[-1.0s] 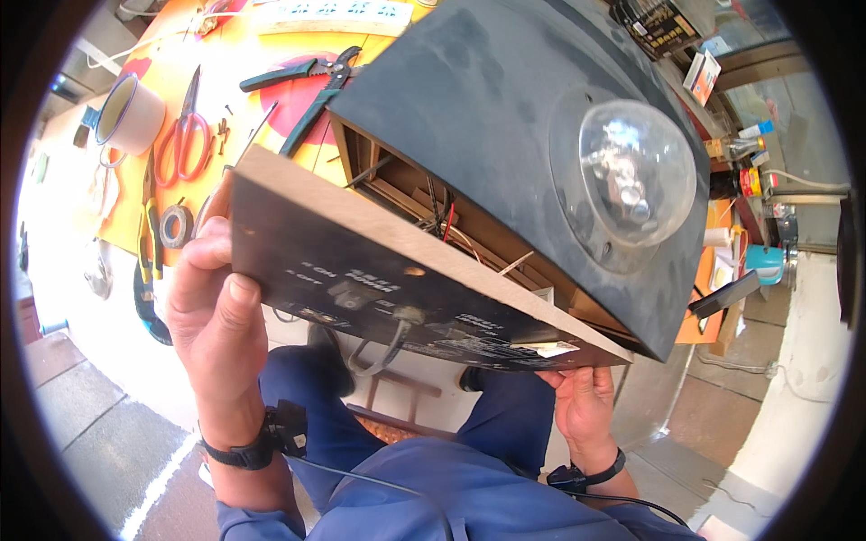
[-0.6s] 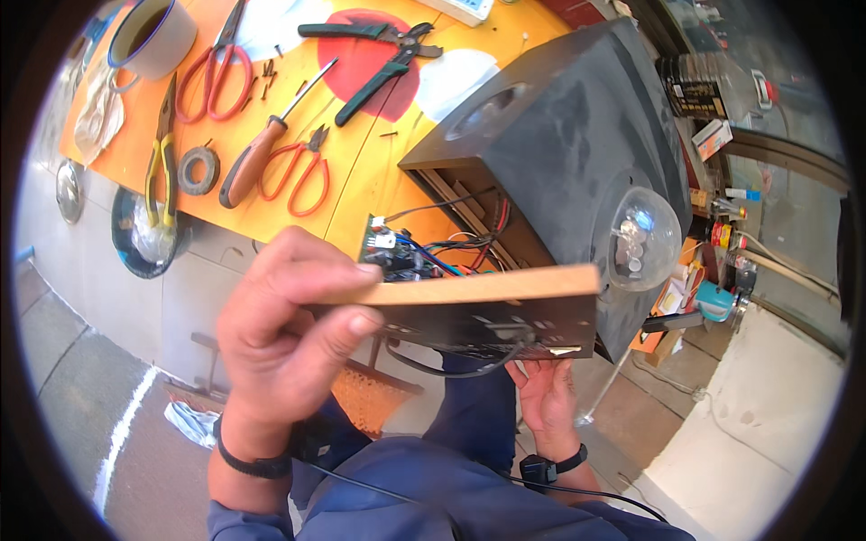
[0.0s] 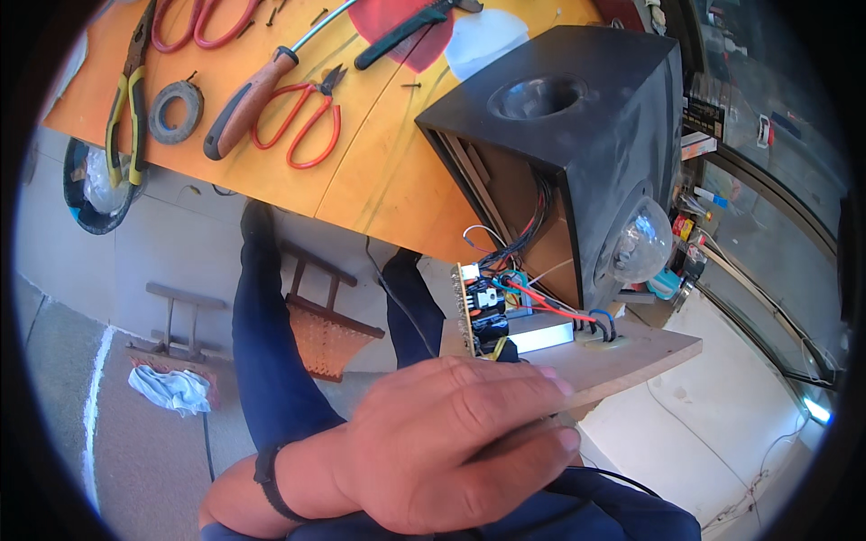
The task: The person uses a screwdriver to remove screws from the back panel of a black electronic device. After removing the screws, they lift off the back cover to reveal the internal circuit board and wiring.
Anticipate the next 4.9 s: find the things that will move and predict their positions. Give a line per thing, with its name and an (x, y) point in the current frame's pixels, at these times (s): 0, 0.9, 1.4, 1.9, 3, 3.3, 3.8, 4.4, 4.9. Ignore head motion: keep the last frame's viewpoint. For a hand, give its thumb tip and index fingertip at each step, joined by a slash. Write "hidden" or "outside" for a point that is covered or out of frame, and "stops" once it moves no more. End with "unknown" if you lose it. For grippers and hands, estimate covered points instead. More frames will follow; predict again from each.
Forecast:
wooden back panel with circuit board: (555, 354) (550, 356) (537, 349) (531, 327) (532, 345) (523, 346) (490, 324) (459, 305) (455, 349)
left hand: (526, 443)/(544, 431) (604, 459)/(626, 451) (604, 441)/(627, 424) (634, 437)/(657, 416) (607, 446)/(637, 422) (587, 435)/(622, 418) (521, 383)/(599, 365) (512, 369)/(543, 331) (442, 344)/(429, 304)
right hand: (531, 346)/(507, 335) (515, 333)/(487, 323) (490, 294)/(461, 280) (489, 271)/(459, 258) (484, 284)/(453, 270) (482, 292)/(451, 278) (490, 291)/(456, 280) (506, 290)/(465, 269) (522, 301)/(494, 284)

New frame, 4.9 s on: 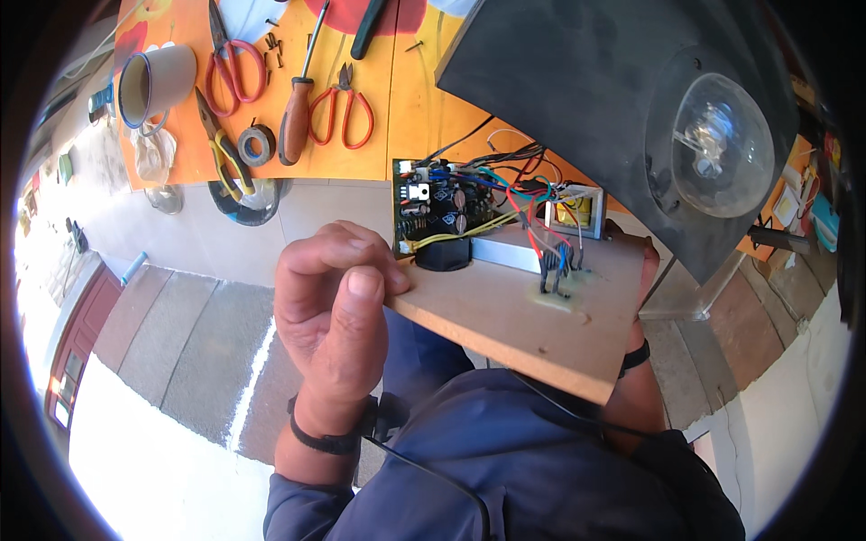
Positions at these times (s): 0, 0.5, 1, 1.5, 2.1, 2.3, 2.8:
wooden back panel with circuit board: (514, 291) (517, 305) (519, 307) (527, 296) (518, 298) (510, 293) (510, 271)
left hand: (369, 281)/(359, 250) (375, 259)/(369, 239) (384, 261)/(377, 244) (409, 282)/(396, 259) (413, 287)/(388, 239) (404, 276)/(377, 228) (345, 230)/(362, 207)
right hand: (645, 239)/(613, 219) (660, 248)/(625, 222) (660, 247)/(627, 217) (650, 245)/(617, 221) (646, 237)/(616, 212) (645, 234)/(616, 208) (649, 228)/(622, 200)

